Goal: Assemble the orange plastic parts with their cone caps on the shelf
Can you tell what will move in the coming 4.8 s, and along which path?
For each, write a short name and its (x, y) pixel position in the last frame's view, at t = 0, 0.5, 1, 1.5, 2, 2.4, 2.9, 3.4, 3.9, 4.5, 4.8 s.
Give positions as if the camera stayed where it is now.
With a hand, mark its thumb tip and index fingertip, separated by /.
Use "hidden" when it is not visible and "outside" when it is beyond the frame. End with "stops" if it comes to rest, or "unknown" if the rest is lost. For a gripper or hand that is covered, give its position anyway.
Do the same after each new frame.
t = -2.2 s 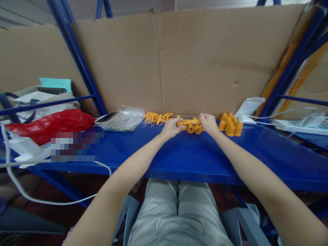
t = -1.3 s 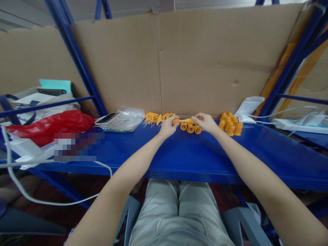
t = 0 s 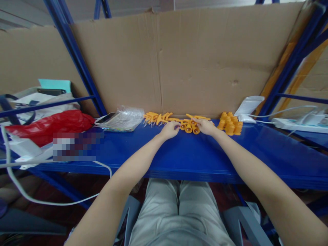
orange T-handle corkscrew: hidden hidden hidden hidden hidden hidden hidden hidden hidden (159, 114) (171, 127)
left hand: (178, 128)/(182, 127) (189, 136)/(192, 130) (188, 134)/(191, 129) (189, 132)/(190, 126) unknown
right hand: (198, 124)/(190, 118) (205, 126)/(203, 124) (203, 127)/(201, 120) (202, 127)/(200, 118) (202, 126)/(201, 117) (201, 126)/(201, 118) (200, 127)/(200, 118) (199, 127)/(197, 120) stops

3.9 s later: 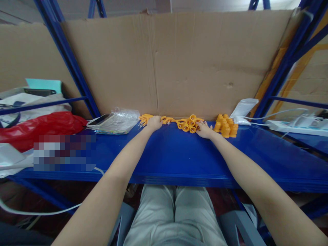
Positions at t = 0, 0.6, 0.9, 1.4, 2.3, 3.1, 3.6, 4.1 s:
orange T-handle corkscrew: hidden (155, 116) (167, 129) (168, 132) (169, 132) (169, 132) (170, 131) (172, 129)
orange cone cap: hidden hidden hidden hidden hidden (207, 132) (205, 130) (196, 127)
left hand: (161, 121)/(160, 122) (158, 117)/(158, 120) (164, 125)/(161, 130) (168, 136)/(167, 135) (166, 133)/(166, 134) (166, 133)/(165, 135) (169, 132)/(168, 134) (169, 129)/(170, 130)
right hand: (195, 130)/(193, 123) (195, 130)/(194, 123) (195, 130)/(194, 123) (196, 130)/(194, 123) (211, 126)/(211, 122) (204, 135)/(205, 124) (204, 133)/(204, 127) (198, 132)/(194, 127)

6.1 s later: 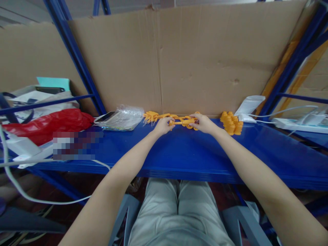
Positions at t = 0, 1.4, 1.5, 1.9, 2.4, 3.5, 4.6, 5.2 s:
right hand: (190, 124)/(186, 117) (188, 122)/(189, 121) (188, 125)/(189, 121) (188, 121)/(191, 126) (188, 123)/(189, 122) (188, 121)/(190, 125) (189, 117)/(192, 126) (187, 122)/(189, 123)

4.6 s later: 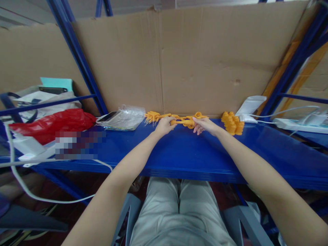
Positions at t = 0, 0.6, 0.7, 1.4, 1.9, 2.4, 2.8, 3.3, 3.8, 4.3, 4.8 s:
orange T-handle corkscrew: (178, 122) (178, 122) (178, 122) (178, 122) (178, 122) (183, 113) (194, 110) (191, 115) (189, 115) (189, 115) hidden
orange cone cap: (189, 122) (189, 122) (189, 122) (189, 122) (189, 122) (195, 114) (203, 114) (197, 115) stops
left hand: (175, 124)/(177, 121) (175, 124)/(176, 120) (175, 124)/(177, 120) (175, 124)/(177, 119) (175, 123)/(177, 119) (175, 123)/(176, 113) (173, 125)/(177, 121) (173, 125)/(176, 123) (173, 125)/(176, 127) (169, 127)/(172, 125) (170, 125)/(175, 123)
right hand: (190, 117)/(193, 126) (189, 122)/(190, 123) (189, 119)/(191, 125) (190, 116)/(192, 126) (188, 122)/(189, 123) (192, 116)/(195, 114) (203, 118)/(200, 111) (196, 121)/(191, 117) (193, 123)/(192, 116) (191, 131)/(194, 116) (192, 133)/(193, 117)

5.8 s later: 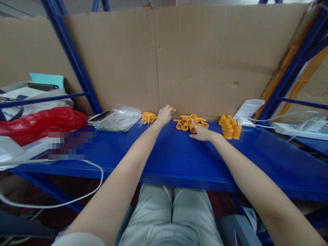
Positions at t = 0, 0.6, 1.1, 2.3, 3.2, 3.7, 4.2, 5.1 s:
orange T-handle corkscrew: (172, 111) (159, 134) hidden (166, 130) stops
orange cone cap: hidden hidden hidden hidden (222, 123) hidden hidden (213, 127)
left hand: (170, 112)/(173, 113) (170, 130)/(172, 133) (168, 131)/(169, 132) (163, 130)/(166, 131) stops
right hand: (188, 135)/(189, 121) (188, 135)/(189, 121) (188, 135)/(189, 122) (193, 129)/(192, 123) (216, 123)/(221, 121) unknown

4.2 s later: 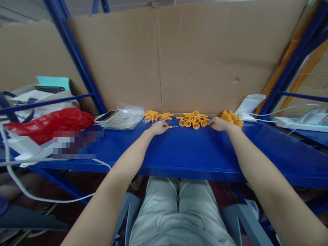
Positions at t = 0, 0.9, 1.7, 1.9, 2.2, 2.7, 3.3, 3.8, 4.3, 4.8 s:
orange cone cap: hidden (215, 122) (215, 121) (215, 121) (215, 122) (214, 122) (215, 119) (208, 115) (195, 120) (193, 121)
left hand: (168, 128)/(169, 129) (167, 128)/(169, 128) (162, 127)/(162, 124) (162, 129)/(162, 129) (162, 131)/(163, 132) (165, 129)/(167, 125) (167, 128)/(170, 124) stops

